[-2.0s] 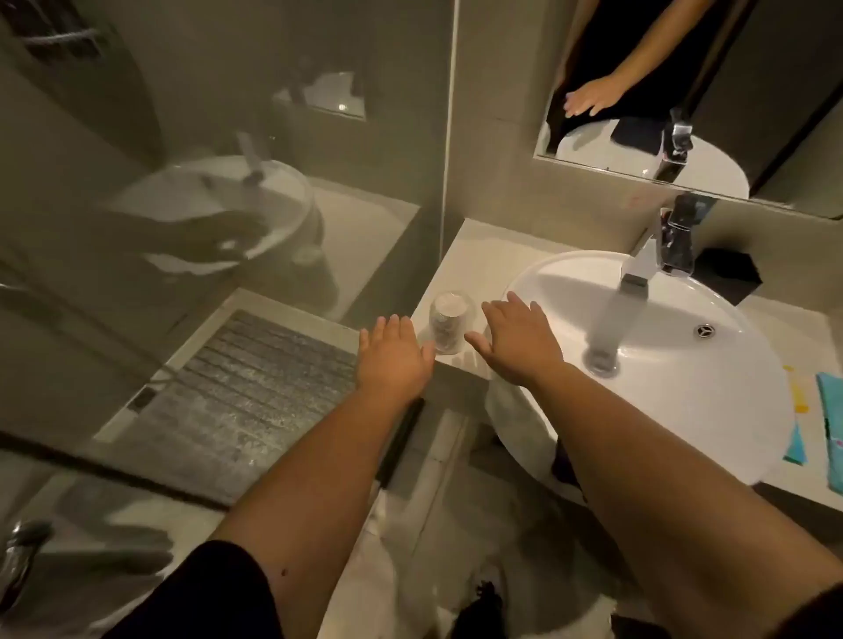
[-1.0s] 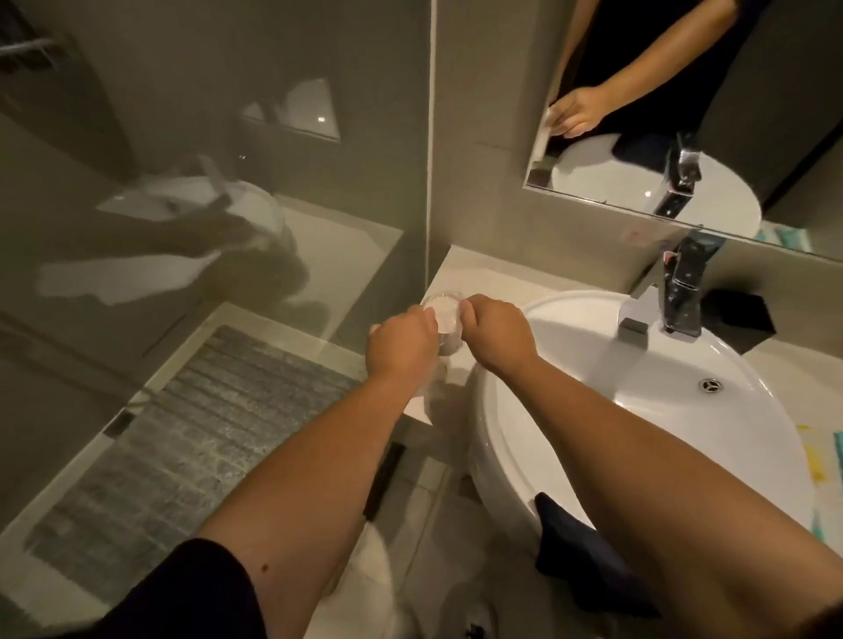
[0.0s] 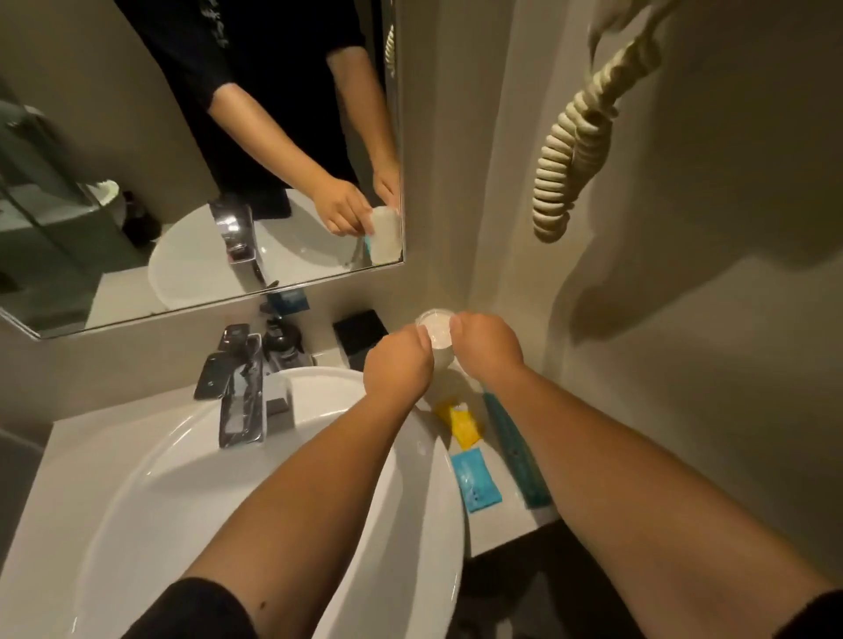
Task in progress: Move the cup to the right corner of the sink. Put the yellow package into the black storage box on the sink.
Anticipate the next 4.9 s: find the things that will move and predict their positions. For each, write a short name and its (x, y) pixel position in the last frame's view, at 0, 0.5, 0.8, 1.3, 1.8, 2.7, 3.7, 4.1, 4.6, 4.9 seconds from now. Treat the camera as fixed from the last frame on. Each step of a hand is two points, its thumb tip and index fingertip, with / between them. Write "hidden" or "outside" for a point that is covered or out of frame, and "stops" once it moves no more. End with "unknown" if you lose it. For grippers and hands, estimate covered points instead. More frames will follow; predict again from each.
plastic-wrapped white cup: (439, 336) (441, 326) (441, 320) stops
small yellow packet: (460, 423) (460, 423) (460, 423) (450, 412) (470, 481) (399, 325) (360, 335) stops
small blue packet: (476, 478) (476, 478) (476, 478) (476, 478) (469, 455) hidden hidden hidden hidden hidden
left hand: (417, 332)/(417, 347) (421, 328)/(421, 333) (434, 309)/(423, 325) (411, 408)/(410, 383) (411, 409)/(411, 379) (386, 302)/(391, 307) (338, 326)/(341, 327) (343, 330)/(347, 332) (344, 325)/(342, 322) (346, 324)/(341, 321)
right hand: (465, 322)/(461, 336) (459, 312)/(460, 322) (460, 308)/(464, 316) (463, 405)/(466, 407) (466, 471)/(479, 461) (398, 317)/(401, 317) (371, 327)/(368, 327) (381, 326)/(377, 326) (372, 323)/(374, 311) (373, 321)/(373, 312)

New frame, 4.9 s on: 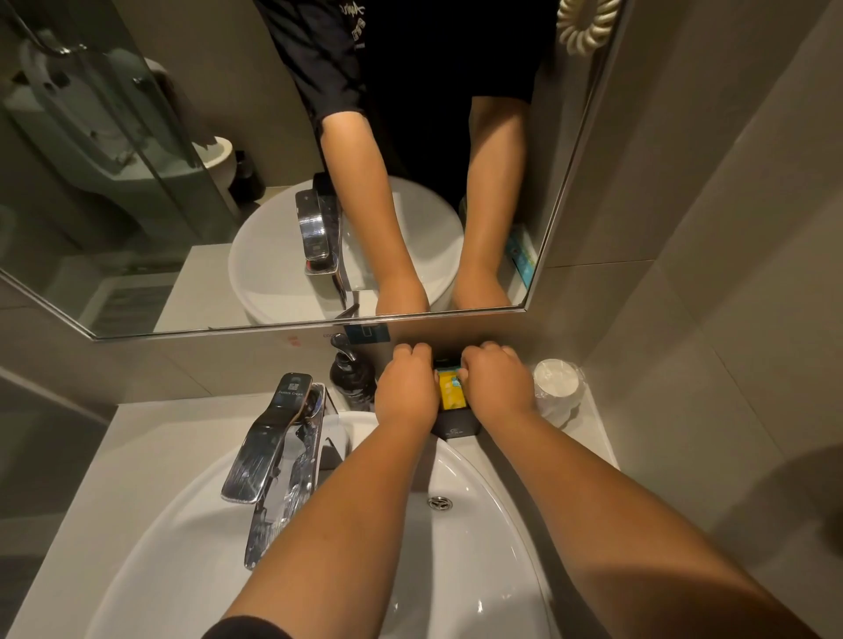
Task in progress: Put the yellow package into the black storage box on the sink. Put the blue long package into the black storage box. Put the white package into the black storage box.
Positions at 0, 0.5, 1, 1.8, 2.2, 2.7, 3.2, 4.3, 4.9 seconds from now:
long blue package: hidden hidden (627, 534) (596, 569) (635, 596) (463, 324) (450, 361) (438, 351) (438, 351)
long white package with black label: hidden hidden hidden hidden (608, 615) (608, 615) hidden (601, 599) (527, 357)
left hand: (429, 367)/(424, 360) (417, 378)/(413, 387) (432, 467)/(412, 419) (434, 468)/(414, 417) (430, 466)/(415, 420) (453, 322)/(461, 327) (437, 369)/(435, 379) (440, 488)/(408, 427) (451, 424)/(448, 418)
right hand: (463, 368)/(465, 354) (500, 356)/(491, 348) (615, 560)/(623, 541) (594, 580)/(615, 572) (620, 564)/(650, 589) (469, 327)/(465, 340) (457, 368)/(470, 393) (618, 606)/(616, 610) (526, 378)/(524, 377)

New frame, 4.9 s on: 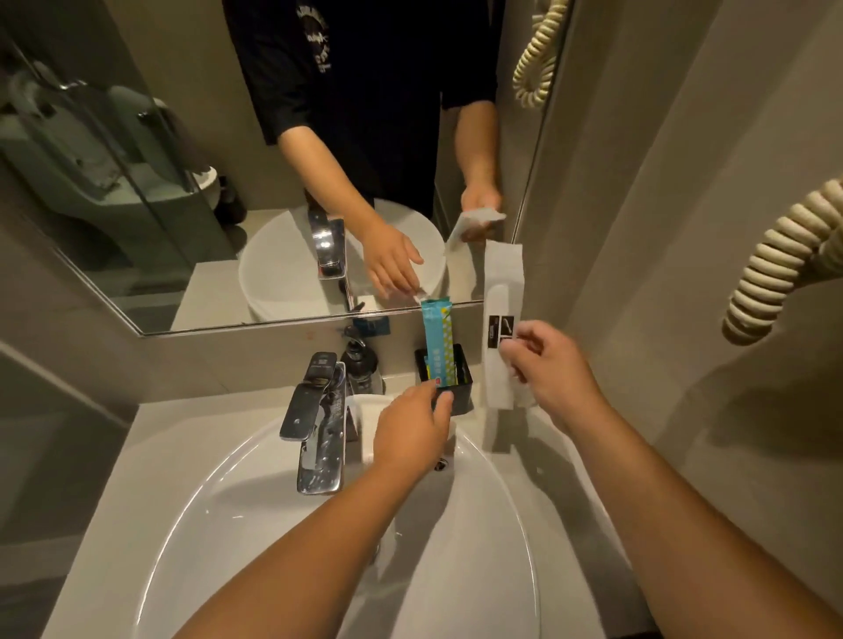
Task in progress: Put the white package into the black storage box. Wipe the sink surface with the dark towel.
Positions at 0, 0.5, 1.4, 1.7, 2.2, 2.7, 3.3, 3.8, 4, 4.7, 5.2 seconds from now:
long white package with black label: (502, 327) (445, 331) (444, 346) stops
dark navy towel: hidden hidden hidden hidden outside outside outside outside outside (2, 551) (171, 427)
left hand: (446, 390)/(443, 389) (432, 344)/(434, 355) (453, 405)/(434, 382) (456, 494)/(429, 437) outside outside outside outside outside (8, 546)/(11, 538) (157, 449)/(179, 416)
right hand: (502, 346)/(501, 344) (450, 350)/(454, 361) (478, 399)/(481, 368) (474, 479)/(477, 429) outside/(396, 624) outside outside outside outside (284, 514)/(289, 457) (277, 500)/(285, 447)

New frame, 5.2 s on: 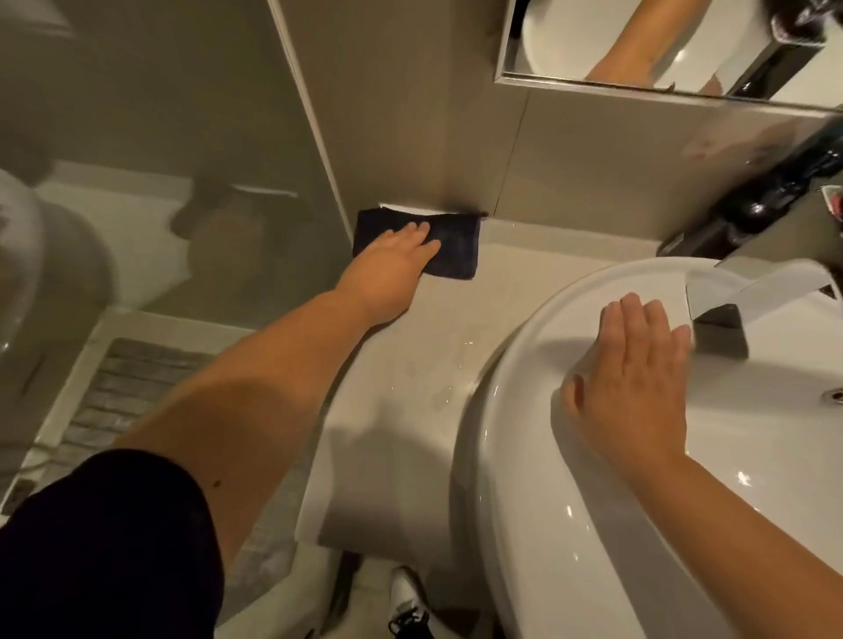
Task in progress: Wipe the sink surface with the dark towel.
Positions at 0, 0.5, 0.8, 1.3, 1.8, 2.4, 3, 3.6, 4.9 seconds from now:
dark navy towel: (421, 244) (390, 351) (370, 495) outside (425, 211) (482, 294) (402, 533) outside hidden
left hand: (406, 266)/(433, 233) (382, 378)/(404, 339) (350, 554)/(379, 506) (417, 632)/(445, 594) (419, 221)/(416, 190) (472, 325)/(511, 296) (427, 574)/(442, 511) outside unknown
right hand: (587, 372)/(617, 309) (589, 380)/(617, 312) (598, 379)/(614, 314) (602, 391)/(614, 320) (601, 376)/(614, 314) (593, 377)/(613, 311) (605, 396)/(617, 317) outside unknown

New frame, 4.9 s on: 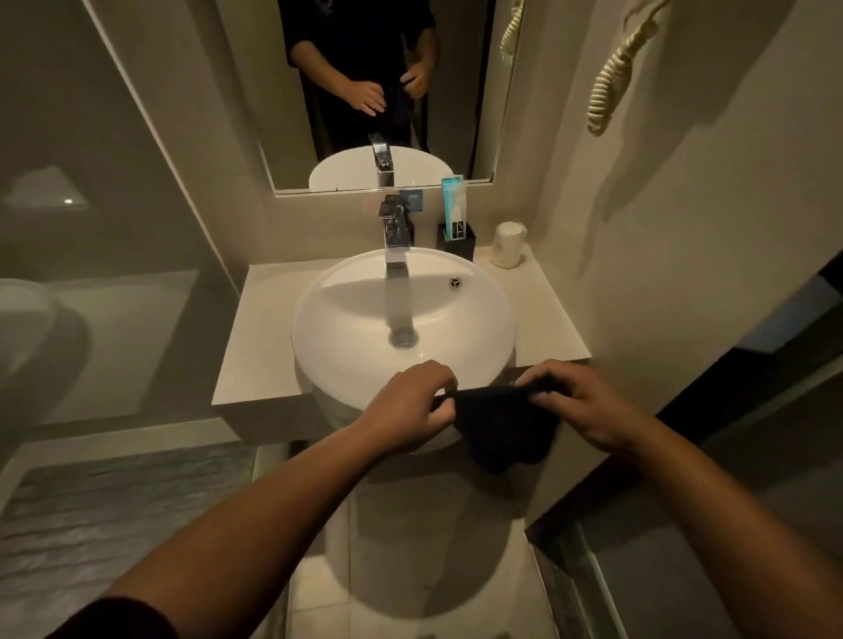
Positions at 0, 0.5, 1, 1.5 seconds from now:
dark navy towel: (504, 426) (479, 430) (434, 407) (432, 403)
left hand: (454, 400)/(453, 397) (449, 419)/(451, 402) (401, 388)/(397, 375) (391, 377)/(388, 371)
right hand: (532, 395)/(513, 387) (530, 423)/(517, 420) (469, 374)/(460, 375) (460, 365)/(456, 363)

